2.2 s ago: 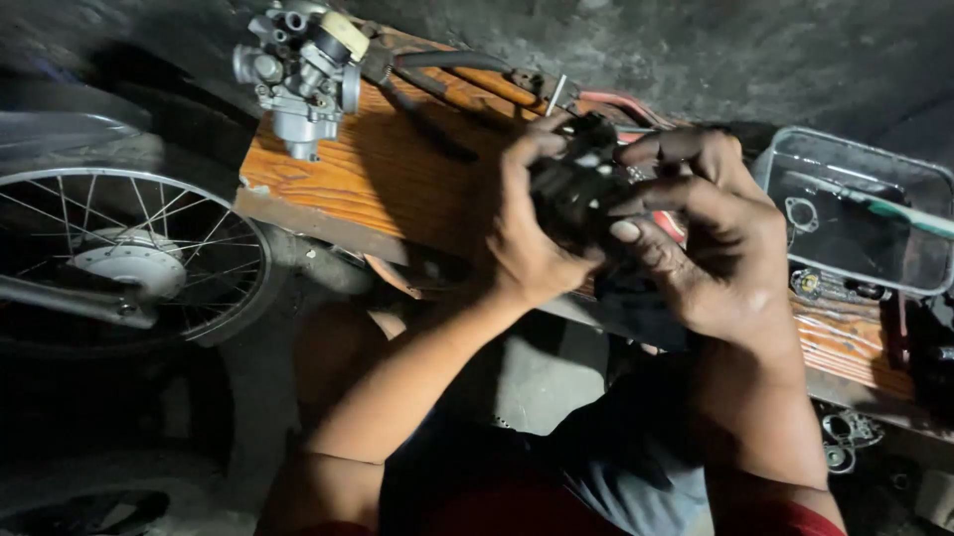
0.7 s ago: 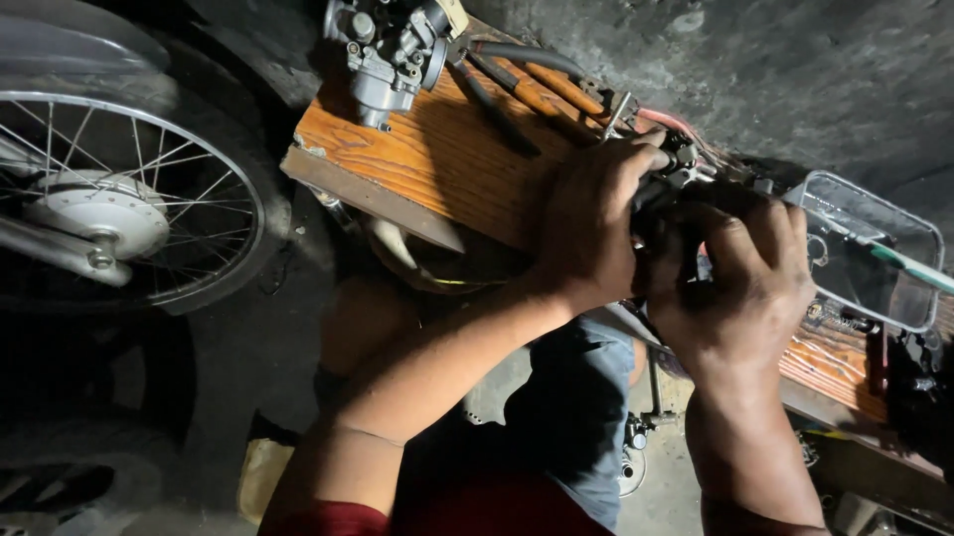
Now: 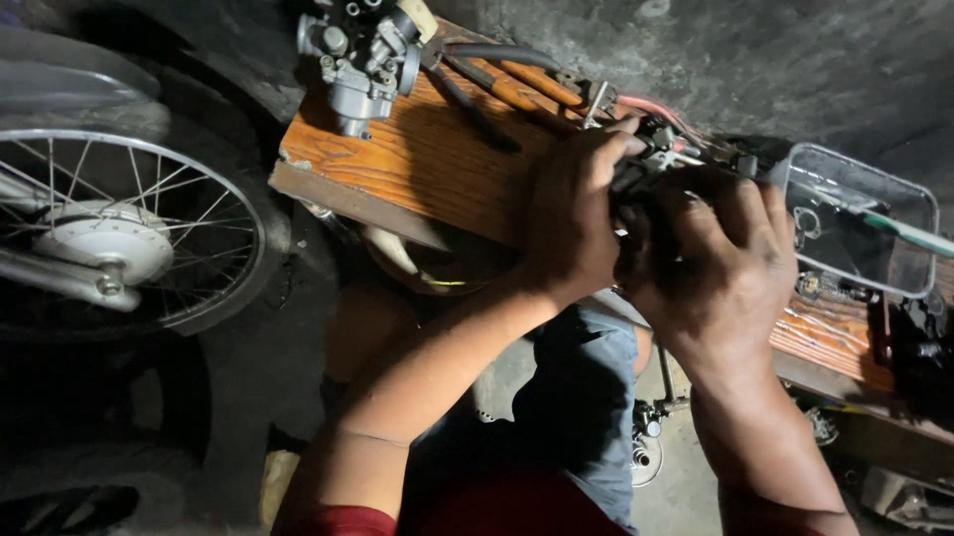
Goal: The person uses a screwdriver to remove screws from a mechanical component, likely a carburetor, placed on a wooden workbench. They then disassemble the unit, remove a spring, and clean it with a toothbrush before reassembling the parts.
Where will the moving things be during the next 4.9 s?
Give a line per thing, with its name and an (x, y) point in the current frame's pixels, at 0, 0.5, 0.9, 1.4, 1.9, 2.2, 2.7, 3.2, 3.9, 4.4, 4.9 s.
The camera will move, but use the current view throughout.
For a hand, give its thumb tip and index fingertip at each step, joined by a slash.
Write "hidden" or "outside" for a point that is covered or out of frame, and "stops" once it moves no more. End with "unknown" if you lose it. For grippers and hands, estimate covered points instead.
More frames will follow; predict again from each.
carburetor with round domed metal cap: (638, 182) (636, 185) (644, 187) (643, 175) (650, 176) (654, 166) (659, 162) (661, 159) (664, 150) (677, 154) (695, 169)
screwdriver with stars-and-stripes handle: (707, 228) (707, 228) (706, 205) (705, 175) outside outside (913, 191) (909, 170) (893, 163) (890, 169) (922, 187)
left hand: (646, 203)/(633, 125) (672, 214)/(619, 129) (680, 211)/(633, 147) (676, 209)/(637, 140) (673, 210)/(649, 134) (672, 206)/(658, 114) (686, 202)/(666, 107) (704, 211)/(659, 110) (724, 199)/(675, 99) (738, 199)/(702, 113) (728, 222)/(740, 126)
right hand: (638, 213)/(653, 187) (816, 207)/(839, 186) (697, 215)/(703, 192) (693, 221)/(709, 151) (949, 201)/outside outside outside outside (917, 188)/outside outside outside

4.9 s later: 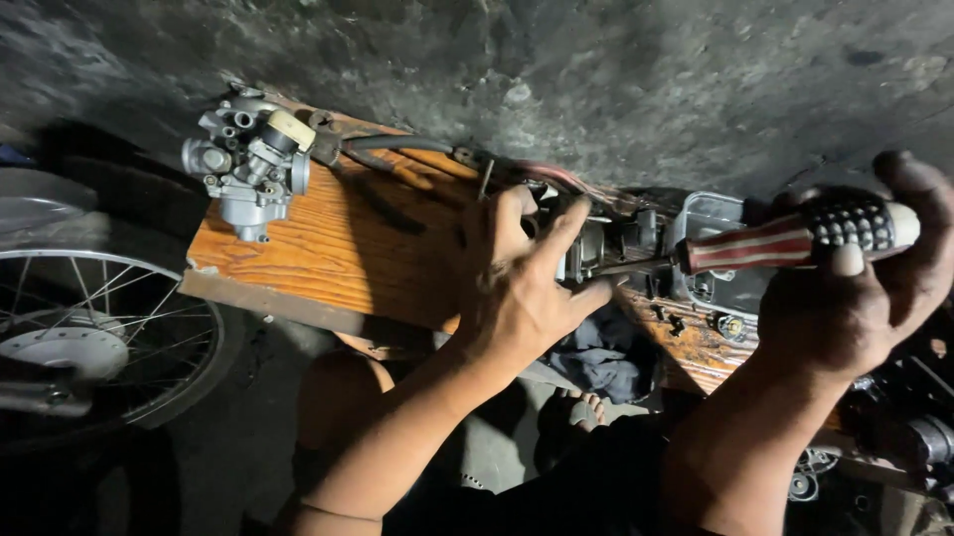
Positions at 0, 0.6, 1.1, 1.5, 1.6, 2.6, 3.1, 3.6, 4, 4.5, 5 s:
screwdriver with stars-and-stripes handle: (760, 246) (754, 273) (751, 273) (749, 268) (752, 268) stops
right hand: (844, 245)/(906, 170) (824, 283)/(856, 224) (813, 275)/(858, 224) (842, 283)/(855, 203) (832, 279)/(875, 201) (824, 276)/(895, 205) (843, 298)/(894, 197) (844, 285)/(868, 188) (829, 282)/(852, 207) (813, 282)/(874, 200) (814, 278)/(874, 208)

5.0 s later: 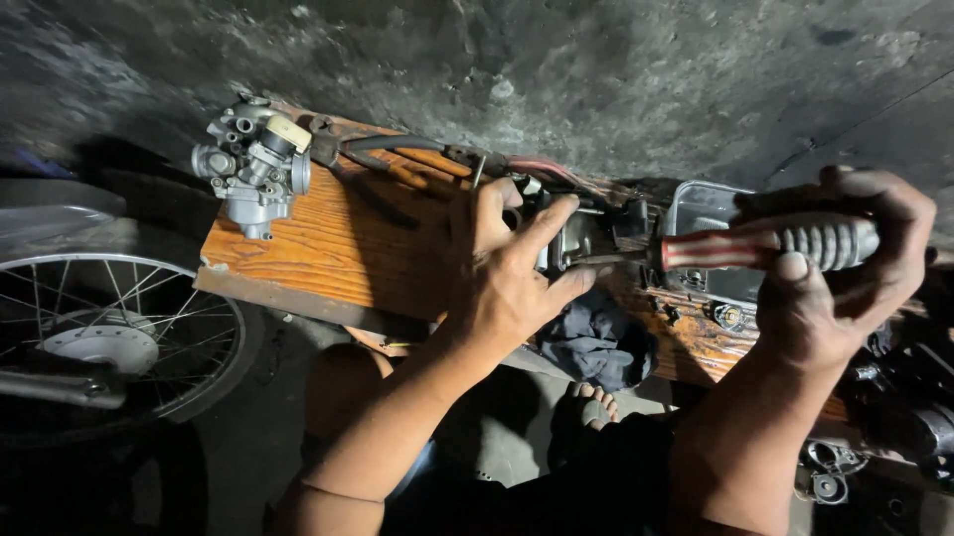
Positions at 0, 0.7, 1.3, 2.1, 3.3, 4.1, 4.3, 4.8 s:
left hand: (588, 276)/(573, 203) (606, 272)/(573, 202) (609, 270)/(574, 202) (595, 270)/(574, 202) (605, 271)/(572, 198) (591, 274)/(575, 202) stops
right hand: (788, 253)/(849, 182) (827, 248)/(811, 191) (795, 238)/(821, 170) (800, 263)/(851, 161) (808, 244)/(812, 194) (789, 259)/(832, 186) (781, 246)/(823, 202) (781, 265)/(839, 194)

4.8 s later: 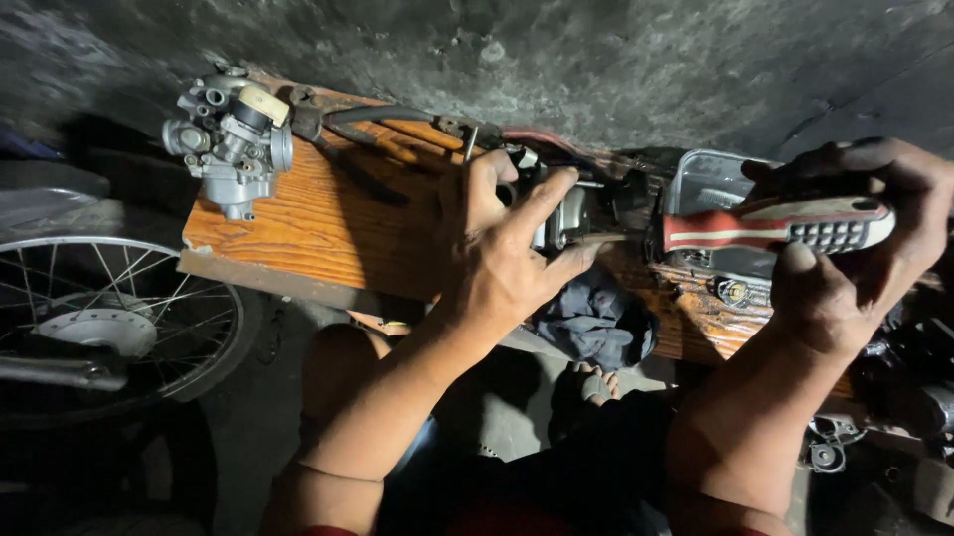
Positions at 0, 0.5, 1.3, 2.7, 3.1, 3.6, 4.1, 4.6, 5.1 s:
carburetor with round domed metal cap: (544, 208) (546, 207) (547, 205) (544, 204) (541, 204) (516, 203) stops
screwdriver with stars-and-stripes handle: (738, 229) (740, 228) (738, 224) (733, 226) (732, 231) (763, 198) (733, 206) (727, 203) (720, 204)
left hand: (597, 251)/(571, 176) (594, 253)/(573, 173) (594, 249)/(576, 172) (593, 251)/(576, 171) (591, 249)/(573, 170) (566, 235)/(537, 165) stops
right hand: (796, 240)/(865, 160) (814, 247)/(850, 144) (795, 222)/(842, 159) (797, 231)/(829, 187) (792, 239)/(833, 193) (837, 199)/(881, 170) (784, 213)/(825, 165) (777, 208)/(820, 162) (755, 198)/(810, 163)

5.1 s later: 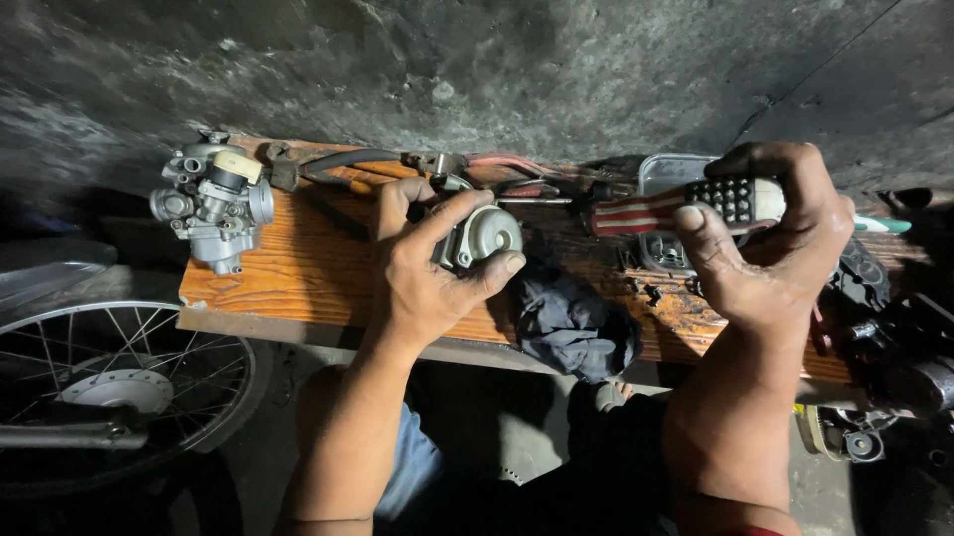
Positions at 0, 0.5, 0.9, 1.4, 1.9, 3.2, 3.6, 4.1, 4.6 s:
left hand: (520, 262)/(486, 197) (524, 265)/(488, 197) (526, 267)/(488, 198) (525, 266)/(487, 197) (525, 266)/(488, 198) (508, 277)/(488, 205) stops
right hand: (684, 203)/(730, 165) (701, 213)/(745, 144) (703, 214)/(760, 118) (704, 223)/(768, 106) (706, 224)/(758, 107) (681, 203)/(771, 97) (688, 222)/(779, 86) (689, 230)/(780, 86) (699, 221)/(762, 102)

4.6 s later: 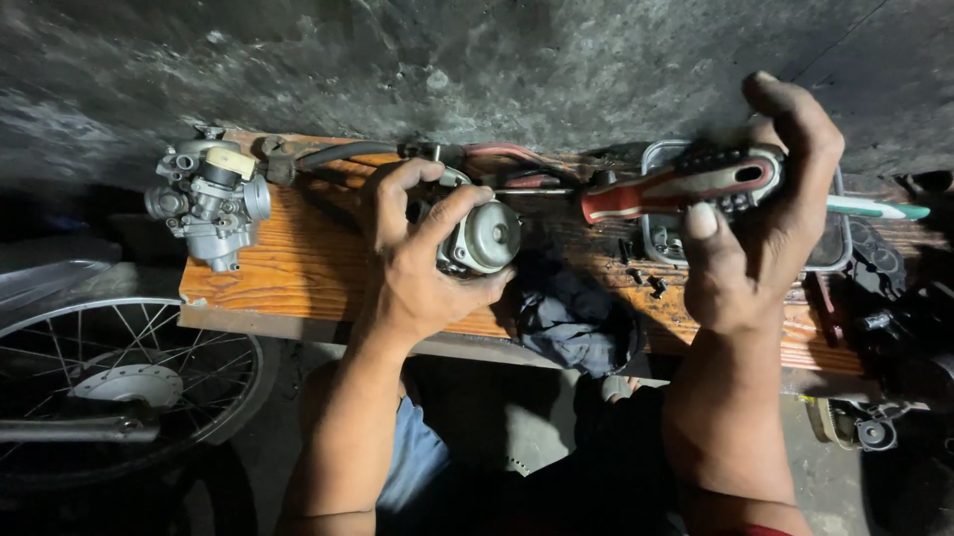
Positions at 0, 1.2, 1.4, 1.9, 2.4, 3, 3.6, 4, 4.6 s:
right hand: (701, 210)/(770, 81) (684, 219)/(762, 85) (669, 200)/(770, 101) (695, 199)/(788, 72) (701, 221)/(786, 69) (689, 223)/(776, 74) (673, 210)/(757, 86) (653, 214)/(742, 119) (664, 198)/(747, 119)

